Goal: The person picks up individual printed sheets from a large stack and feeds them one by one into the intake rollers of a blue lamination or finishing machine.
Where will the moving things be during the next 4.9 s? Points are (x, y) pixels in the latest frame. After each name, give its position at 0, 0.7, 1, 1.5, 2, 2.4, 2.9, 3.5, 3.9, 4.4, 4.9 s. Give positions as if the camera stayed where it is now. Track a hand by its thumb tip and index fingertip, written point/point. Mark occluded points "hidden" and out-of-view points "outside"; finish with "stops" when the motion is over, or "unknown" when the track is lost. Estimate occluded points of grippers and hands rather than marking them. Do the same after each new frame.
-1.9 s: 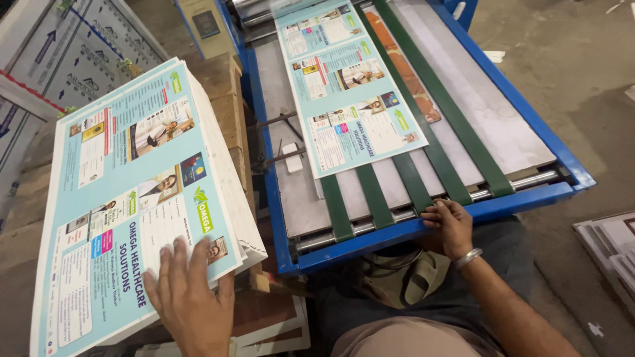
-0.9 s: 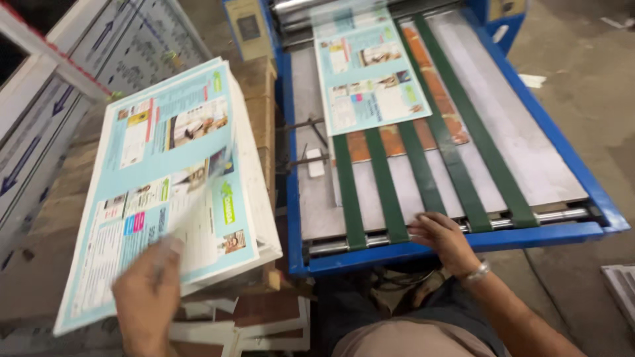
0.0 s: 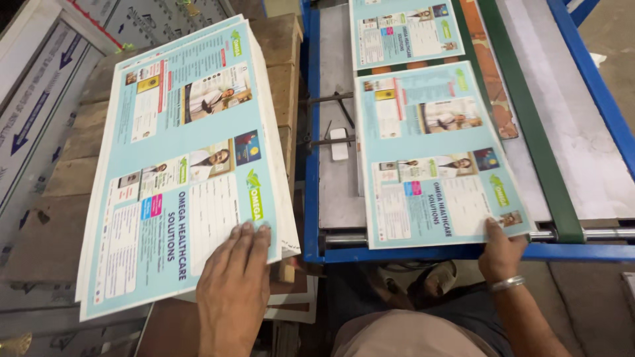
light blue printed sheet: (437, 151) (398, 20) (398, 20) (398, 20) (398, 20) (398, 20) (398, 20) (398, 20) hidden hidden hidden
light blue printed sheet: (181, 159) (181, 159) (185, 149) (359, 126) (442, 148) (435, 162) (426, 130) outside stops
light blue printed sheet: hidden hidden hidden (178, 142) (178, 142) (178, 142) (178, 142) (177, 145) (271, 133) (434, 128) (431, 178)
left hand: (263, 256)/(262, 228) (254, 268)/(244, 231) (232, 249)/(235, 209) (289, 258)/(252, 216) (265, 250)/(250, 218) (265, 251)/(251, 221) (268, 251)/(254, 220) (235, 240)/(235, 211) (383, 261)/(374, 222) (269, 242)/(260, 213) (265, 248)/(260, 218)
right hand: (490, 221)/(501, 212) (462, 178)/(453, 179) (400, 215)/(384, 205) (462, 184)/(459, 179) (509, 227)/(511, 221) (505, 243)/(507, 236) (489, 190)/(496, 187) (477, 206)/(465, 204) (396, 222)/(382, 206) (513, 189)/(522, 181) (509, 262)/(508, 258)

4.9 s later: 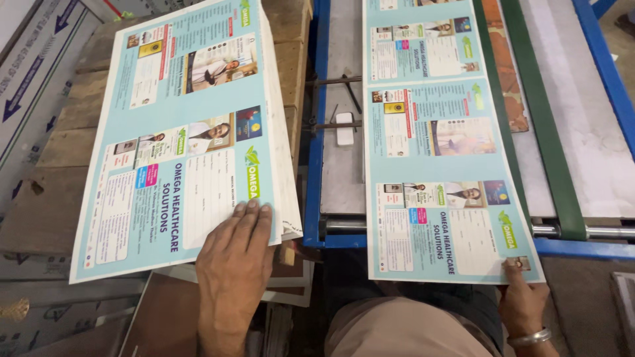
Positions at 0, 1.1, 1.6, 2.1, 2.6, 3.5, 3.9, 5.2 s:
light blue printed sheet: (442, 174) outside stops
light blue printed sheet: (181, 119) (181, 119) (158, 138) (336, 125) (452, 143) (443, 126) outside outside
light blue printed sheet: hidden hidden hidden (174, 124) (174, 124) (174, 124) (174, 124) (454, 125)
left hand: (268, 237)/(264, 207) (266, 246)/(254, 211) (237, 213)/(245, 196) (330, 264)/(309, 221) (269, 242)/(266, 208) (257, 236)/(255, 208) (258, 247)/(256, 205) (270, 228)/(258, 194)
right hand: (509, 261)/(507, 257) (489, 196)/(478, 197) (431, 205)/(411, 195) (469, 186)/(461, 181) (525, 219)/(525, 216) (500, 193)/(508, 198) (492, 187)/(486, 186) (521, 189)/(528, 179)

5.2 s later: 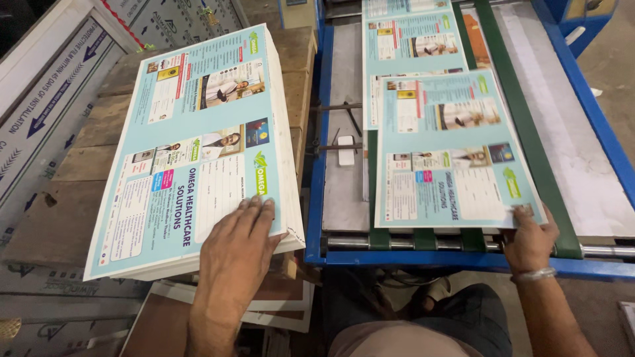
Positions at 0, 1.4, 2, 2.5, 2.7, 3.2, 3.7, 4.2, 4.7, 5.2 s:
light blue printed sheet: (449, 144) outside stops
light blue printed sheet: (189, 134) (189, 134) (298, 124) (439, 133) (453, 142) (442, 178) (439, 147) outside stops
light blue printed sheet: hidden hidden (188, 131) (188, 131) (188, 131) (188, 131) (188, 131) (188, 131) (182, 130) (338, 120)
left hand: (277, 237)/(267, 204) (269, 256)/(265, 218) (377, 253)/(376, 216) (277, 239)/(268, 204) (268, 244)/(266, 211) (270, 254)/(266, 217) (269, 254)/(267, 216) (270, 256)/(264, 215) (213, 226)/(215, 195) (340, 271)/(315, 221)
right hand: (518, 208)/(524, 198) (484, 213)/(476, 210) (405, 237)/(384, 216) (506, 202)/(512, 194) (513, 213)/(520, 204) (505, 278)/(506, 274) (493, 221)/(497, 222) (486, 207)/(477, 208) (442, 209)/(426, 201) (449, 197)/(442, 194)

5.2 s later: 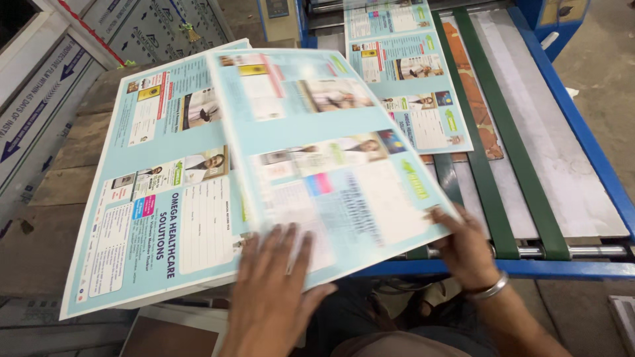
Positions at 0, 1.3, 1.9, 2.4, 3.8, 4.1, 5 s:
light blue printed sheet: (322, 137) (416, 161) (409, 116) stops
light blue printed sheet: (169, 159) (169, 159) (169, 159) (163, 156) (423, 183) (418, 161) (385, 52)
light blue printed sheet: hidden hidden hidden hidden (170, 154) (170, 154) (203, 157)
left hand: (331, 288)/(304, 238) (254, 270)/(251, 239) (254, 269)/(247, 236) (183, 249)/(186, 218) (252, 267)/(253, 235) (252, 271)/(254, 238) (280, 258)/(285, 226)
right hand: (434, 206)/(427, 202) (489, 222)/(488, 216) (475, 206)/(470, 206) (432, 224)/(419, 215) (490, 264)/(491, 260) (481, 224)/(482, 219) (401, 245)/(378, 231)

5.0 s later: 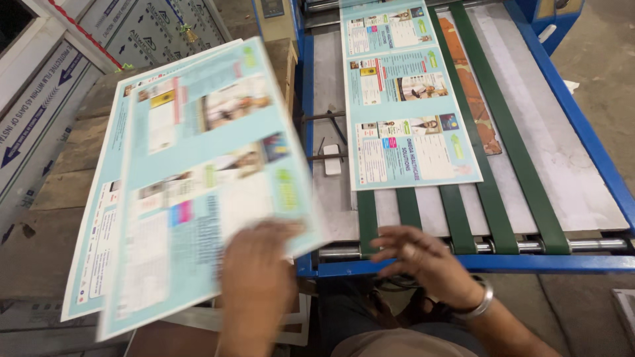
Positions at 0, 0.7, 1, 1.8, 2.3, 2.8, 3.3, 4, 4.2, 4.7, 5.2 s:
light blue printed sheet: (203, 164) (419, 138) (434, 161) (418, 163) (381, 4) stops
light blue printed sheet: (109, 174) (109, 174) (109, 174) (109, 174) (109, 174) (166, 159) (326, 139) (427, 183) (425, 193) (414, 158) (385, 15)
left hand: (282, 263)/(287, 231) (257, 260)/(253, 229) (255, 257)/(253, 234) (254, 271)/(253, 243) (252, 272)/(245, 238) (208, 256)/(211, 223) (326, 280)/(303, 237) (262, 274)/(258, 239) (259, 272)/(249, 234) (257, 271)/(250, 239) (254, 284)/(251, 236)
right hand: (404, 247)/(380, 233) (494, 205)/(493, 197) (508, 236)/(507, 230) (489, 227)/(490, 225) (477, 218)/(469, 220) (419, 227)/(402, 217) (440, 204)/(432, 203) (506, 263)/(504, 258) (502, 282)/(501, 278) (481, 218)/(479, 218) (466, 221)/(457, 221)

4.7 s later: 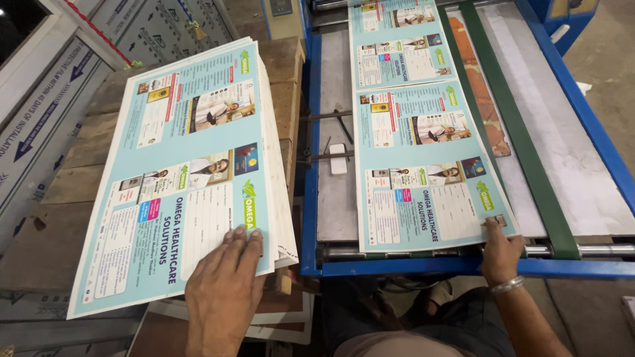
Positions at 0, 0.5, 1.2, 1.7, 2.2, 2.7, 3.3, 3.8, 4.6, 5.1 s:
light blue printed sheet: (425, 159) (401, 10) (401, 10) (401, 10) (401, 10) (401, 10) (401, 10) (401, 10) (401, 10) hidden
light blue printed sheet: (177, 157) (177, 157) (180, 150) (330, 137) (444, 170) (428, 166) (421, 113) stops
light blue printed sheet: hidden hidden hidden (175, 154) (175, 154) (175, 154) (175, 154) (182, 150) (437, 150) (434, 187)
left hand: (262, 269)/(255, 236) (258, 281)/(257, 233) (232, 258)/(234, 223) (324, 288)/(302, 240) (253, 254)/(252, 236) (258, 264)/(256, 241) (263, 274)/(256, 241) (229, 261)/(236, 222) (251, 263)/(255, 231) (261, 263)/(258, 236)
right hand: (489, 220)/(488, 220) (474, 223)/(465, 223) (425, 231)/(409, 221) (451, 207)/(443, 203) (521, 249)/(520, 243) (501, 233)/(498, 228) (476, 207)/(465, 210) (414, 231)/(395, 219) (502, 212)/(503, 208) (505, 276)/(502, 279)

